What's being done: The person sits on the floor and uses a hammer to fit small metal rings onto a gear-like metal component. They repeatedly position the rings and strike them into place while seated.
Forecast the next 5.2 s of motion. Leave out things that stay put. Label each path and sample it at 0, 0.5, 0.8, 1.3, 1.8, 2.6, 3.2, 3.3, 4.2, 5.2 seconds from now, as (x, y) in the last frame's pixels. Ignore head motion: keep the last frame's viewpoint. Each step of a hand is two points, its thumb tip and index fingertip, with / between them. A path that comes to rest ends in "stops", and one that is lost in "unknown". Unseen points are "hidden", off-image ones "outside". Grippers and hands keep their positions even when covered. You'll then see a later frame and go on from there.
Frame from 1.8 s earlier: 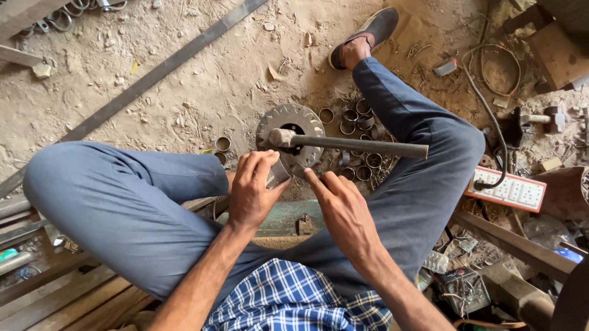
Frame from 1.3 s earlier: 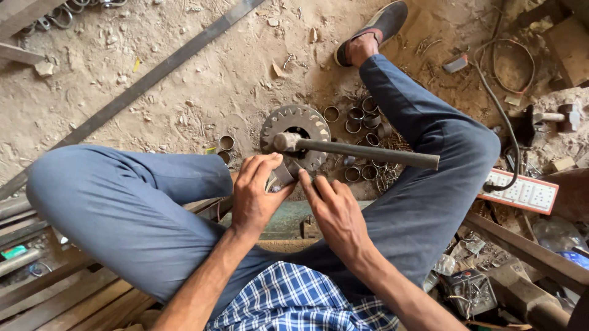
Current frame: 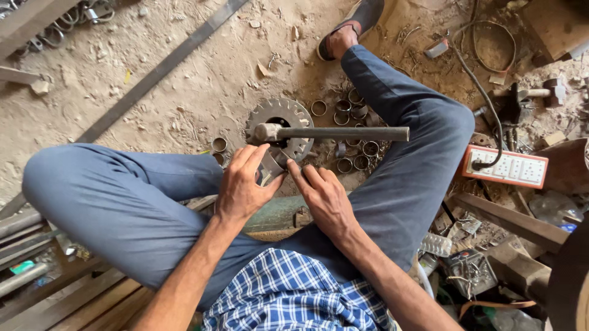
short steel ring: (272, 165) (270, 162) (269, 161) (267, 163) (267, 162) (261, 156) (265, 159) (264, 153) (266, 159) (267, 162)
flat metal file: (294, 169) (295, 170) (293, 166) (304, 157) (296, 163) (312, 172) (300, 171) (299, 167) (288, 160) (292, 166)
left hand: (281, 176)/(265, 143) (277, 170)/(263, 141) (276, 167)/(264, 139) (278, 171)/(260, 140) (280, 171)/(263, 142) (271, 166)/(255, 138) (275, 169)/(259, 134) (274, 168)/(255, 132) (275, 168)/(263, 141) (279, 174)/(261, 145)
right hand: (310, 189)/(291, 155) (308, 190)/(292, 155) (308, 189)/(291, 154) (308, 174)/(299, 149) (303, 179)/(290, 152) (316, 181)/(314, 158) (301, 176)/(294, 156) (302, 176)/(295, 155) (297, 174)/(283, 147) (310, 188)/(290, 154)

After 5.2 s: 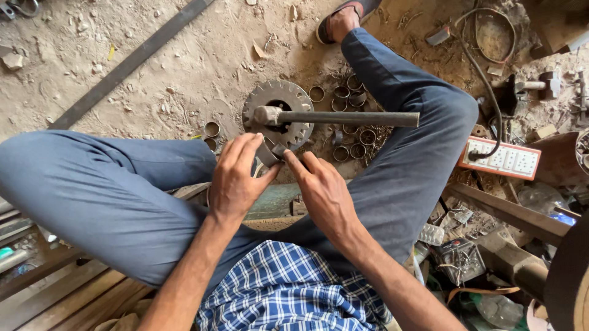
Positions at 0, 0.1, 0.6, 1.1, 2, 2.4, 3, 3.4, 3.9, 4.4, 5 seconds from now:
flat metal file: (292, 159) (292, 156) (289, 159) (291, 159) (290, 151) (296, 161) (284, 150) (291, 145) (291, 154) (285, 152) (298, 157)
right hand: (310, 182)/(290, 146) (308, 181)/(289, 145) (305, 181)/(285, 147) (308, 182)/(289, 148) (304, 175)/(286, 147) (302, 175)/(293, 152) (301, 172)/(282, 141) (301, 166)/(289, 142) (307, 174)/(286, 144) stops

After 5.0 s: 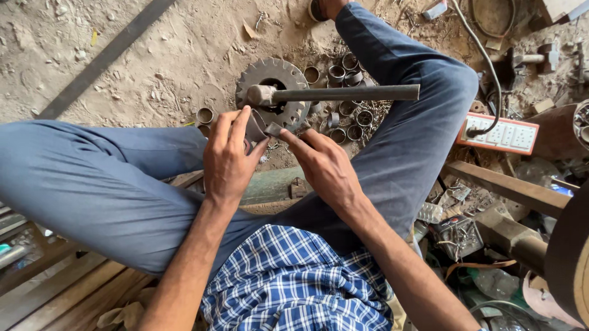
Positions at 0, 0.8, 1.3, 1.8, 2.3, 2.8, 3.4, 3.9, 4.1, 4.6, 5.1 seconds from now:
short steel ring: (255, 128) (254, 137) (252, 142) (234, 127) (217, 123) (217, 135) (205, 126) (216, 116) (223, 114) (234, 111) (236, 112)
flat metal file: (287, 135) (281, 135) (279, 138) (298, 135) (294, 145) (254, 215) (259, 213) (241, 215) stops
ball-peen hammer with metal handle: (328, 94) (328, 94) (328, 94) (328, 94) (328, 94) (328, 94) (328, 94) (328, 94) (324, 108) (318, 105) (302, 110)
left hand: (267, 144)/(247, 107) (268, 148)/(248, 119) (270, 150)/(250, 122) (251, 136)/(226, 109) (217, 133)/(216, 100) (210, 119)/(223, 110) (218, 132)/(197, 106) (233, 127)/(198, 102) (240, 119)/(209, 95) (251, 115)/(220, 97) (254, 117)/(223, 99)
right hand: (296, 153)/(283, 129) (291, 153)/(277, 127) (293, 154)/(276, 129) (304, 145)/(299, 126) (307, 157)/(296, 134) (257, 216)/(240, 220) (261, 219)/(246, 211) (269, 165)/(259, 154) (293, 122)/(311, 98) (297, 141)/(306, 143) (284, 140)/(295, 141)

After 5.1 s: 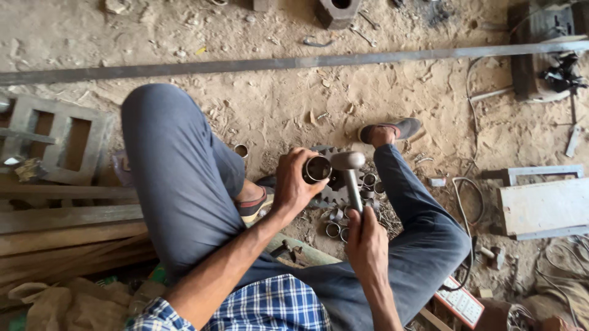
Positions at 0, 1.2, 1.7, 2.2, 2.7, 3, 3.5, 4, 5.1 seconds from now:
ball-peen hammer with metal handle: (354, 195) (365, 191) (372, 188) (366, 187) (353, 193) (376, 189) (352, 192) (357, 191) (362, 188)
right hand: (353, 212)/(356, 217) (360, 205)/(365, 210) (367, 208)/(379, 202) (365, 206)/(369, 213) (350, 206)/(357, 214) (371, 206)/(376, 214) (351, 208)/(359, 214) (355, 206)/(361, 215) (359, 205)/(365, 212)

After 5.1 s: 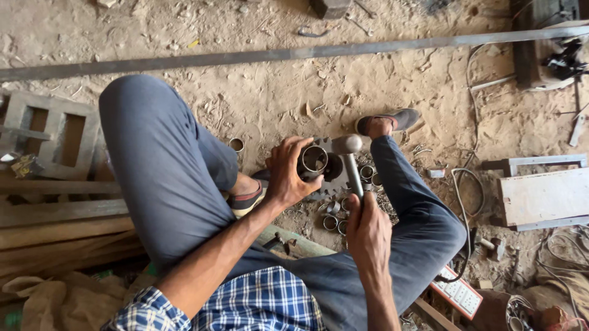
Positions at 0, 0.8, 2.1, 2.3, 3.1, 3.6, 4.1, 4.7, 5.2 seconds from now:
short steel ring: (314, 159) (315, 159) (330, 186) (327, 177) (313, 156) (311, 154) (315, 153) stops
ball-peen hammer with metal handle: (355, 181) (357, 201) (361, 221) (362, 223) (344, 182) (340, 186) (344, 180) (345, 182) (348, 179)
left hand: (319, 178)/(308, 145) (322, 175)/(315, 145) (338, 202)/(332, 172) (337, 192)/(328, 163) (322, 169)/(312, 137) (326, 169)/(309, 137) (326, 168)/(310, 139) (326, 169)/(311, 141) (328, 173)/(310, 142)
right hand: (351, 198)/(358, 205) (356, 217)/(353, 233) (358, 236)/(364, 241) (361, 239)/(360, 254) (342, 196)/(347, 202) (340, 199)/(345, 209) (341, 198)/(350, 199) stops

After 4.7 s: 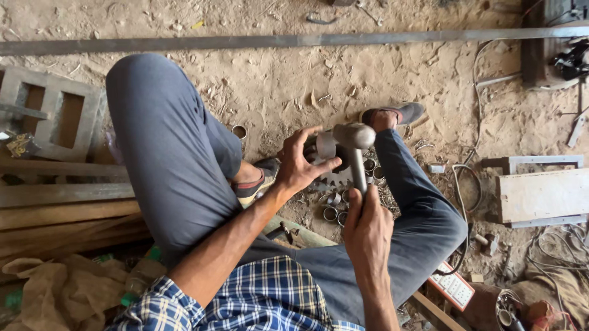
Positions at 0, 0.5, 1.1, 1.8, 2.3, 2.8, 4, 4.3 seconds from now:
short steel ring: (325, 146) (328, 147) (327, 150) (310, 139) (315, 144) (321, 145) (326, 147) (326, 145)
ball-peen hammer with metal handle: (359, 174) (362, 171) (370, 172) (371, 184) (370, 186) (351, 181) stops
left hand: (337, 160)/(322, 131) (338, 164)/(321, 132) (336, 168)/(326, 136) (319, 152)/(304, 126) (329, 156)/(312, 130) (332, 159)/(322, 128) (333, 162)/(328, 130) (333, 161)/(322, 127)
right hand: (354, 191)/(360, 194) (358, 190)/(364, 196) (363, 191)/(368, 198) (366, 200)/(369, 207) (368, 201)/(369, 210) (351, 195)/(358, 205) (349, 197)/(352, 206) (348, 196)/(351, 206)

